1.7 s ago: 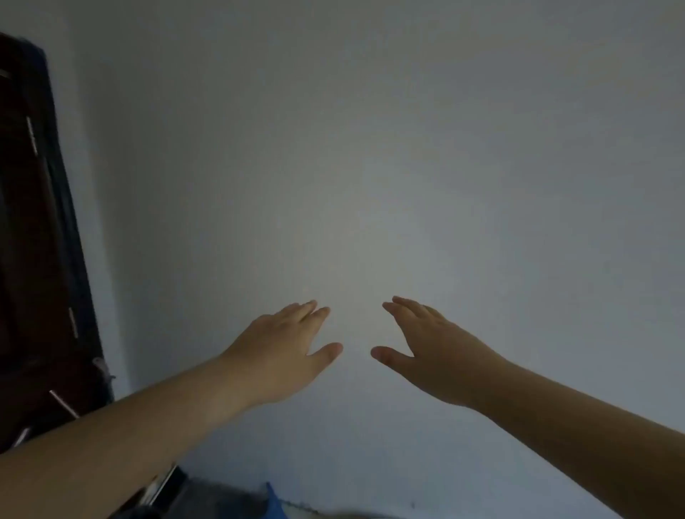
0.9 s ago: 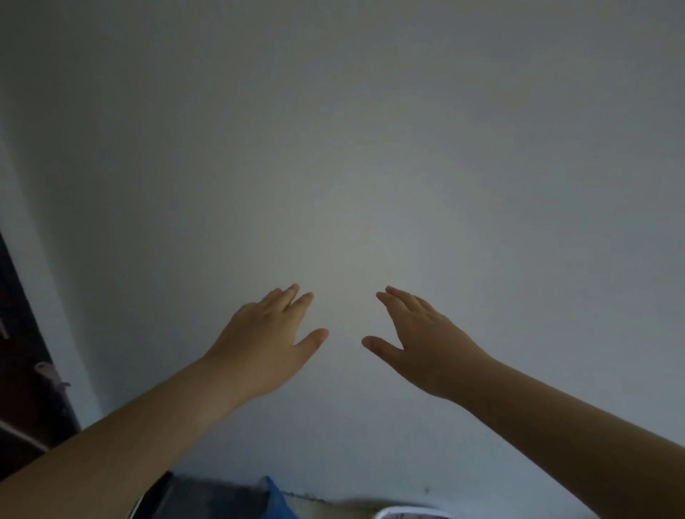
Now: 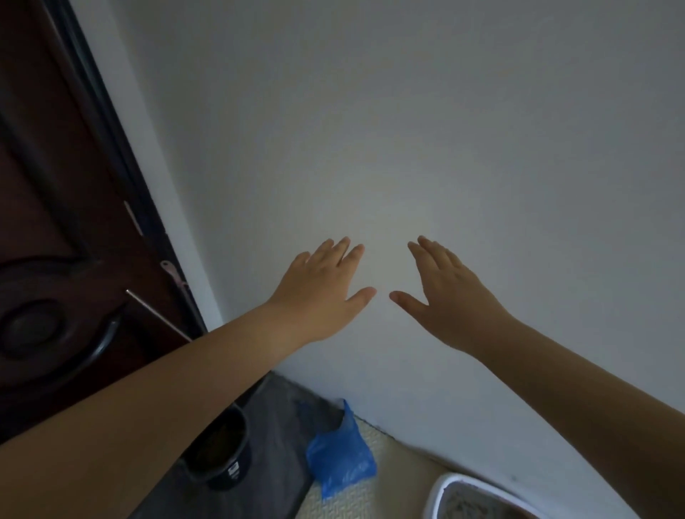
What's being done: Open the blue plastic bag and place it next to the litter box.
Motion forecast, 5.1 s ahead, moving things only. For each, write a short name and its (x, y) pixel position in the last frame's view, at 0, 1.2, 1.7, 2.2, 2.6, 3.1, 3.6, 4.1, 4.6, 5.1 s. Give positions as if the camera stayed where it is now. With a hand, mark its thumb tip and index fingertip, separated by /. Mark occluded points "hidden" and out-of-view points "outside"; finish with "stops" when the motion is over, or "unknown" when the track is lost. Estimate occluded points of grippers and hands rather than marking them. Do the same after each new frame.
blue plastic bag: (340, 457) (340, 457) (340, 457) (335, 480) (330, 484) (332, 486) (331, 493) (333, 497) (338, 500) (341, 498)
left hand: (373, 282)/(360, 237) (339, 449)/(331, 430) (345, 465)/(341, 443) (340, 477)/(341, 453) (331, 473)/(337, 455) (329, 478)/(331, 477) (328, 470)/(340, 458) (343, 478)/(342, 480) (344, 481)/(348, 482) (346, 479)/(348, 479)
right hand: (391, 287)/(412, 235) (359, 440)/(371, 418) (358, 466)/(368, 447) (363, 478)/(371, 463) (352, 498)/(350, 493) (354, 480)/(357, 454) (348, 495)/(347, 491) (344, 509)/(343, 499) (360, 511)/(355, 490) (367, 518)/(360, 493)

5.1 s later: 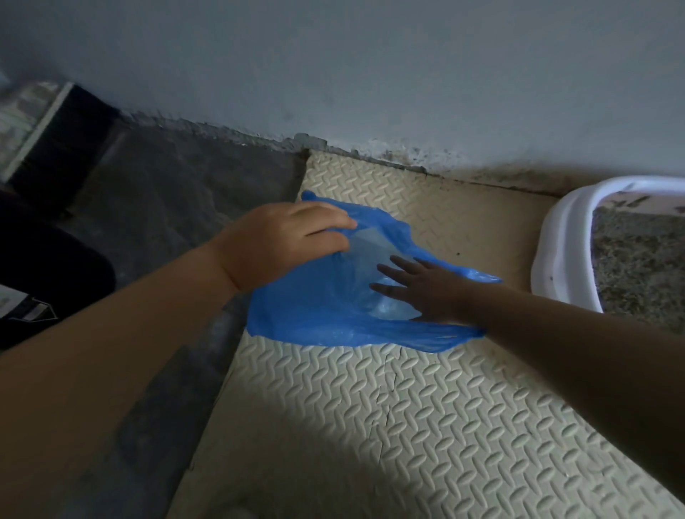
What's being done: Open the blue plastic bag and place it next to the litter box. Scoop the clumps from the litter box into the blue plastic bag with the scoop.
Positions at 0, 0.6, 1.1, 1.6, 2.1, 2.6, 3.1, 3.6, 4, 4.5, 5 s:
blue plastic bag: (332, 287) (346, 273) (358, 279) (354, 279) (403, 287) (411, 291) (404, 261) stops
left hand: (337, 236)/(341, 239) (357, 233)/(363, 235) (375, 231)/(383, 239) (372, 233)/(381, 240) (426, 246)/(432, 255) (454, 262)/(462, 261) (595, 292)/(627, 241) (611, 289)/(612, 247) (613, 292)/(605, 255) (623, 294)/(606, 256) (622, 293)/(606, 256)
right hand: (400, 319)/(373, 279) (397, 295)/(376, 248) (429, 296)/(416, 271) (412, 308)/(413, 286) (482, 313)/(476, 282) (563, 289)/(544, 263) outside outside outside outside outside

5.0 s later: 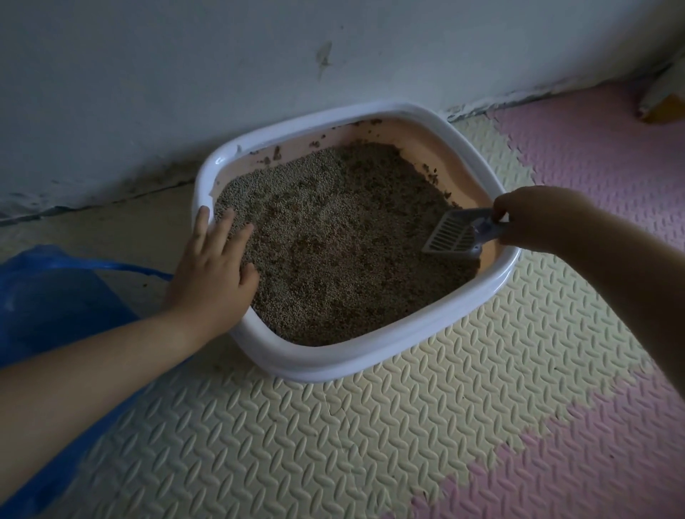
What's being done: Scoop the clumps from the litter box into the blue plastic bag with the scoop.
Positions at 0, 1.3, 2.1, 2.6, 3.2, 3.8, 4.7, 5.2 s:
blue plastic bag: (48, 342) (48, 342) (48, 342) (48, 342) (48, 342) (48, 342) (24, 393) (27, 393)
gray slotted litter scoop: (471, 231) (379, 185) (373, 195) (364, 204) (362, 205) (355, 219) (130, 299) (59, 318)
left hand: (251, 262)/(246, 226) (248, 261)/(248, 232) (249, 260)/(247, 231) (249, 260)/(249, 229) (250, 261)/(248, 229) (253, 258)/(249, 222) outside outside
right hand: (493, 230)/(493, 218) (392, 209)/(400, 199) (392, 226)/(400, 209) (390, 231)/(394, 214) (389, 234)/(392, 213) (389, 240)/(383, 217) (169, 291)/(146, 274) (118, 305)/(70, 308)

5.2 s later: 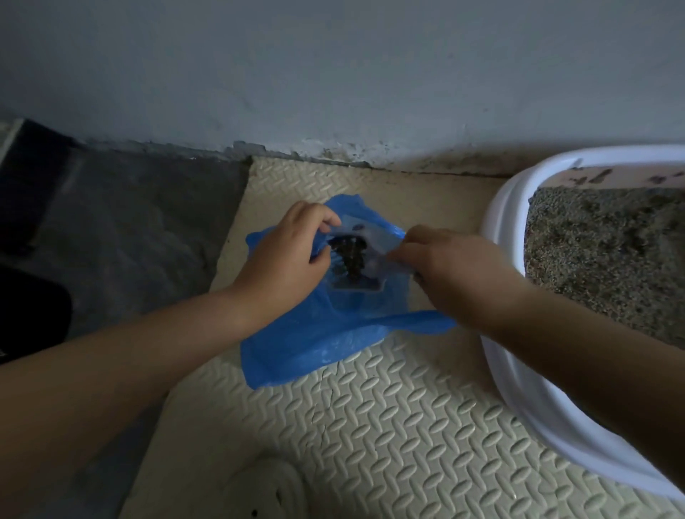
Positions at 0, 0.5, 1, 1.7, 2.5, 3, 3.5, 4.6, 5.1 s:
blue plastic bag: (319, 302) (325, 299) (323, 302) (339, 272) stops
gray slotted litter scoop: (366, 259) (365, 259) (397, 284) outside (661, 255) outside outside outside outside
left hand: (322, 246)/(332, 224) (322, 241)/(333, 218) (329, 241)/(337, 216) (554, 329)/(545, 243) (551, 339)/(535, 222) (550, 338)/(539, 224) (550, 340)/(538, 225) (549, 340)/(536, 226) (553, 336)/(534, 228)
right hand: (420, 274)/(385, 258) (436, 279)/(407, 269) (464, 300)/(437, 277) outside outside/(678, 272) outside outside outside outside

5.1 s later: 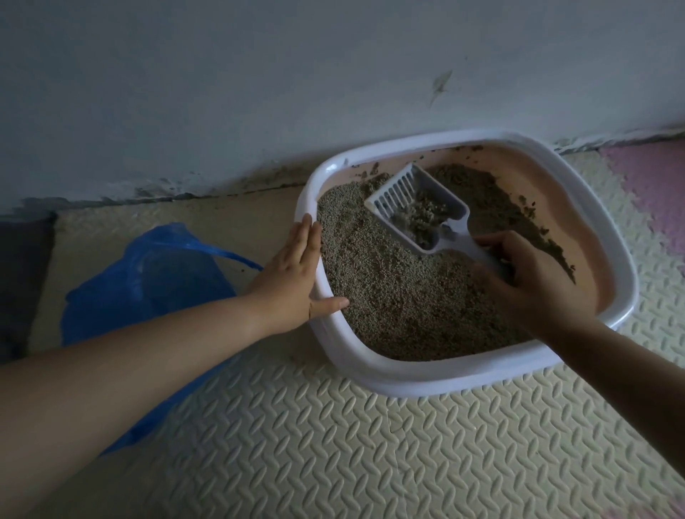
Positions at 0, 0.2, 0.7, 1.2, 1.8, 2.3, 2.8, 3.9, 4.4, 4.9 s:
blue plastic bag: (148, 308) (148, 308) (148, 308) (147, 343) (154, 342) (162, 340) (150, 296) stops
gray slotted litter scoop: (439, 225) (402, 229) (245, 281) (166, 292) (184, 286) (291, 253) (453, 258) (410, 204) (449, 213) (469, 244)
left hand: (349, 301)/(316, 220) (301, 280)/(280, 213) (150, 307)/(144, 266) (121, 317)/(117, 258) (119, 316)/(109, 251) (180, 274)/(171, 225) (345, 248)/(324, 197) (342, 239)/(315, 189) stops
right hand: (472, 266)/(473, 243) (441, 269)/(437, 243) (300, 287)/(282, 273) (232, 295)/(183, 287) (247, 287)/(209, 273) (357, 273)/(332, 251) (491, 276)/(481, 270) (429, 239)/(431, 238) (472, 260)/(471, 248) (485, 269)/(487, 278)

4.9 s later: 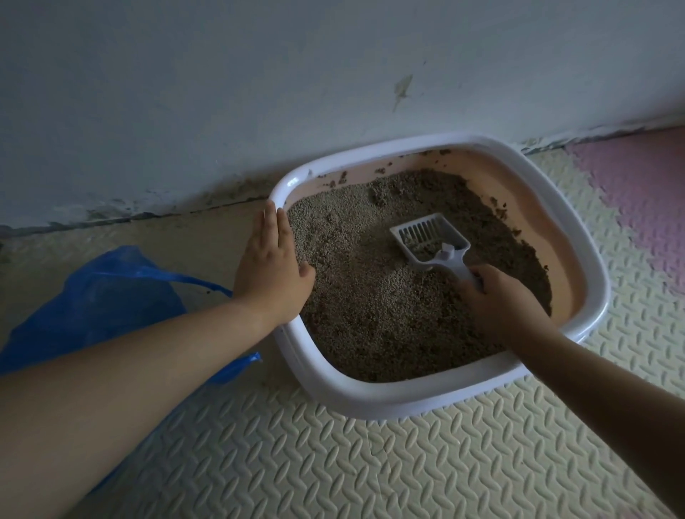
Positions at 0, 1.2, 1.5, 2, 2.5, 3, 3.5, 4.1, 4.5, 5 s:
gray slotted litter scoop: (441, 251) (434, 203) (435, 213) (425, 222) (433, 242) (395, 213) (413, 205) (443, 221) (460, 234) (454, 208)
right hand: (458, 277)/(461, 285) (452, 239)/(452, 232) (465, 256)/(459, 243) (458, 266)/(453, 250) (457, 272)/(454, 268) (414, 225)/(413, 229) (432, 241)/(433, 237) (470, 268)/(469, 253) (482, 263)/(484, 263) (473, 223)/(474, 237)

